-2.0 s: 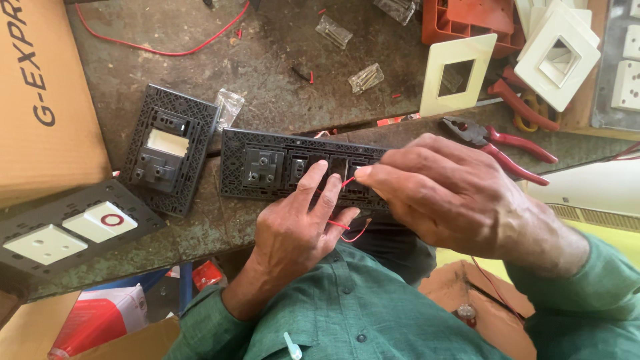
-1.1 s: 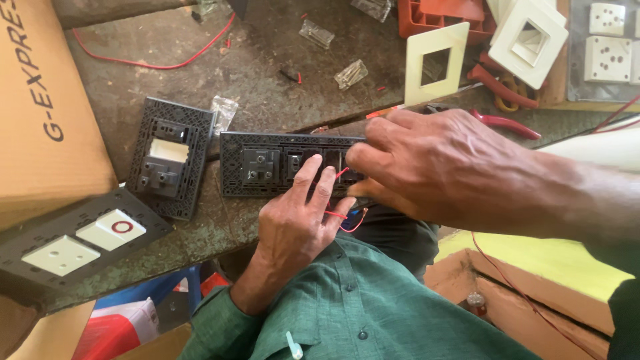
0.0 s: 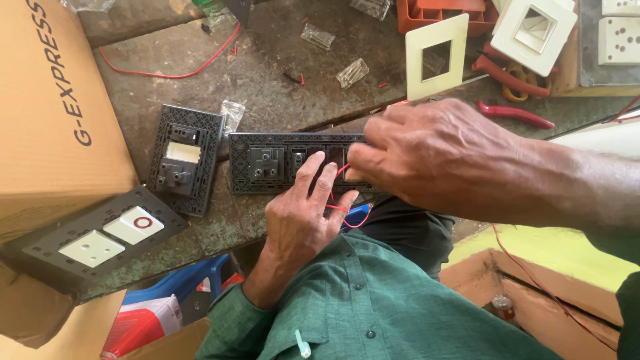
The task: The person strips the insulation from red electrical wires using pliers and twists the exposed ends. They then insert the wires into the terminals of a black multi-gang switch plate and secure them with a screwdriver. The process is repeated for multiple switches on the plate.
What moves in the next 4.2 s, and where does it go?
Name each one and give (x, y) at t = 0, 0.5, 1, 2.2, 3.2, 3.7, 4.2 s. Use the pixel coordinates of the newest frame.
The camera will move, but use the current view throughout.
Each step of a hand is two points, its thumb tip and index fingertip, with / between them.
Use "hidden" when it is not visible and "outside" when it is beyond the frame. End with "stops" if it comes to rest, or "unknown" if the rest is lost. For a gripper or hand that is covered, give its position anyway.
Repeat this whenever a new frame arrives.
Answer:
yellow screwdriver: (354, 174) (353, 175) (354, 169) (421, 179) (421, 187) (412, 179) (394, 191)
short red jumper wire: hidden hidden hidden (400, 187) (389, 188) (384, 160) (370, 154)
right hand: (381, 181)/(364, 158) (385, 173)/(359, 158) (371, 172)/(339, 152) (401, 184)/(387, 175) (378, 189)/(378, 173) (380, 157)/(389, 146) (386, 167)/(379, 148)

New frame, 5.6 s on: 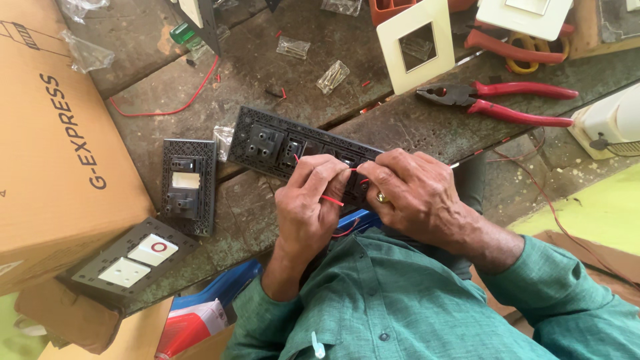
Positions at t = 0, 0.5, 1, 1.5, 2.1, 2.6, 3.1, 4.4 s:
long black multi-gang switch plate: (318, 160) (321, 160) (318, 163) (318, 163) (315, 161) (311, 161) (302, 162) (300, 164)
yellow screwdriver: (383, 197) (398, 185) (404, 174) (402, 172) (396, 165) (411, 132) (376, 139) (323, 167)
left hand: (347, 171)/(343, 164) (346, 189)/(335, 155) (344, 187)/(332, 165) (346, 188)/(332, 165) (345, 187)/(335, 162) (341, 185)/(329, 160) stops
right hand: (371, 187)/(362, 169) (376, 181)/(372, 165) (365, 180)/(367, 164) (362, 178)/(363, 163) (357, 173)/(357, 162) (380, 131)/(389, 129) (369, 151)/(384, 101) (323, 174)/(301, 143)

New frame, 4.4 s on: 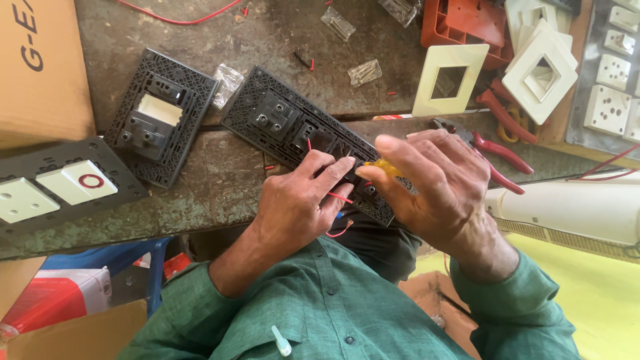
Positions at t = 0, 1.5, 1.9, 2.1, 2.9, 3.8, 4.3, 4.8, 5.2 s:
long black multi-gang switch plate: (318, 148) (314, 147) (311, 150) (311, 151) (310, 152) (312, 150) (316, 153) (309, 154) (306, 153)
yellow screwdriver: (386, 167) (388, 165) (391, 160) (382, 165) (383, 169) (388, 166) (388, 166) (457, 145) (422, 144)
left hand: (350, 190)/(353, 160) (349, 193)/(348, 162) (348, 192)/(346, 161) (348, 192)/(348, 162) (349, 193)/(348, 162) (350, 190)/(348, 160) (353, 190)/(352, 160) (353, 174)/(342, 148) (345, 171)/(340, 147)
right hand: (368, 173)/(389, 135) (372, 176)/(382, 141) (367, 166)/(384, 129) (360, 167)/(381, 131) (362, 166)/(382, 136) (366, 169)/(390, 147) (370, 169)/(393, 152) (456, 158)/(485, 147) (425, 162)/(434, 160)

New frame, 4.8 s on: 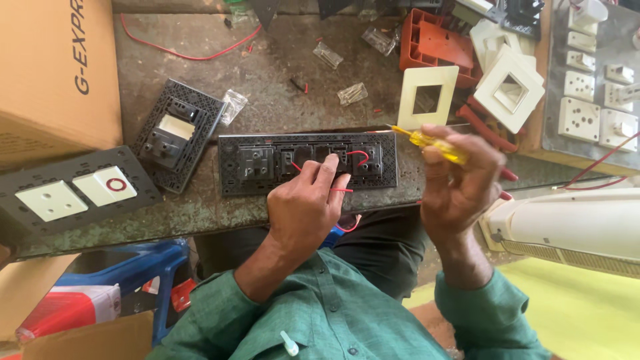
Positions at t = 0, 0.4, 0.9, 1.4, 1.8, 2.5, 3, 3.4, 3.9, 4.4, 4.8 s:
yellow screwdriver: (430, 144) (408, 153) (403, 152) (406, 157) stops
red-handled pliers: (500, 175) (500, 175) (500, 175) (463, 153) (467, 158) (479, 229) (374, 249) (364, 252) (359, 253) (360, 257) (364, 269)
short red wire piece: (341, 190) (337, 194) (326, 208) (338, 226) (342, 239) (358, 236) (353, 233) hidden hidden hidden hidden
left hand: (347, 178)/(336, 156) (339, 176)/(333, 154) (331, 217)/(323, 202) (330, 232)/(332, 220) (336, 244)/(340, 232) (351, 246)/(355, 237) (345, 240)/(347, 233) (342, 244)/(347, 241) (340, 243)/(342, 239) (340, 246)/(332, 250) (337, 266)/(330, 274)
right hand: (428, 152)/(452, 142) (411, 168)/(418, 165) (412, 168)/(422, 159) (455, 178)/(480, 149) (457, 180)/(480, 152) (457, 248)/(446, 215) (368, 275)/(355, 261) (361, 268)/(366, 234) (355, 267)/(359, 245) (359, 273)/(359, 250) (371, 292)/(359, 284)

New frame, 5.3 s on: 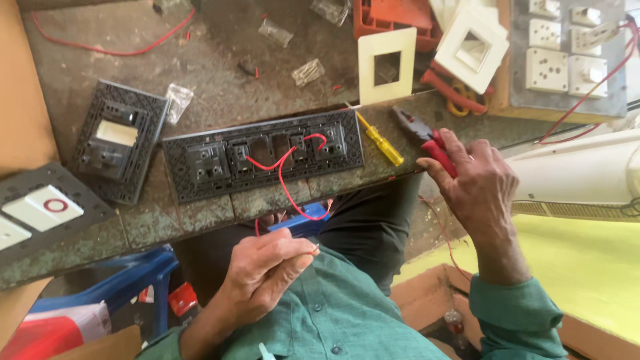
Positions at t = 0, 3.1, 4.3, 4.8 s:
red-handled pliers: (428, 143) (450, 156) stops
short red wire piece: (308, 252) hidden (327, 246) (328, 245)
left hand: (310, 262)/(312, 249) (306, 245)/(304, 243) (323, 255)/(318, 252) (322, 253)/(318, 249)
right hand: (421, 165)/(443, 132) (319, 230)/(315, 218) (346, 237)/(341, 233) (324, 243)/(334, 239)

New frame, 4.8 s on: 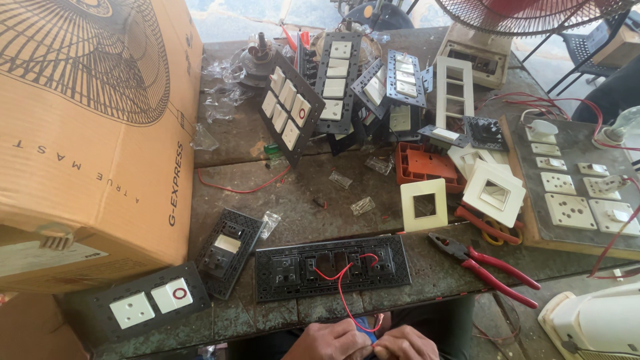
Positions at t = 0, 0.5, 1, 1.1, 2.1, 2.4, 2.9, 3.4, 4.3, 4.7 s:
yellow screwdriver: hidden hidden hidden outside outside outside (424, 351) outside outside outside
short red wire piece: (374, 344) (373, 339) hidden hidden (371, 332) (371, 332) (374, 332) (371, 334) (369, 339) (364, 331)
left hand: (367, 349)/(363, 343) (366, 345)/(361, 340) (370, 345)/(366, 340) (371, 345)/(366, 340) (369, 342)/(366, 331) (370, 342)/(366, 333) (369, 350)/(373, 334) (367, 343)/(368, 332) (365, 346)/(365, 335) (352, 343)/(353, 327)
right hand: (372, 343)/(381, 339) (372, 346)/(386, 338) (373, 339)/(379, 333) (378, 339)/(380, 336) (382, 329)/(384, 323) (381, 330)/(382, 323) (384, 332)/(384, 327) (379, 335)/(377, 326) (373, 341)/(377, 327) (377, 327)/(376, 321)

